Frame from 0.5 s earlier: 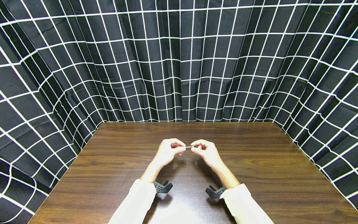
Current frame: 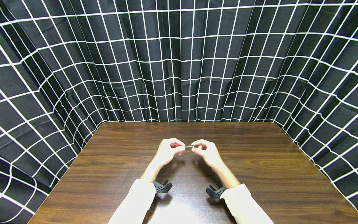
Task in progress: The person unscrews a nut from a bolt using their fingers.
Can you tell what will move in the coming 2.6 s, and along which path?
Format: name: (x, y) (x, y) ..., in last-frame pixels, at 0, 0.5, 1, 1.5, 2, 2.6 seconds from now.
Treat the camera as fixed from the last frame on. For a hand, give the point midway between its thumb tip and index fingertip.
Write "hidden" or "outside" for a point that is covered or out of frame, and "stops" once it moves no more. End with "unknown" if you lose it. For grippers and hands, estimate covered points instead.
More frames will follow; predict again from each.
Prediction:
silver metal bolt: (188, 147) (186, 150) (184, 157) (182, 159) stops
small metal nut: (194, 147) (193, 151) (194, 158) stops
left hand: (188, 148) (187, 150) (185, 156) (183, 158) stops
right hand: (196, 148) (196, 152) (198, 159) stops

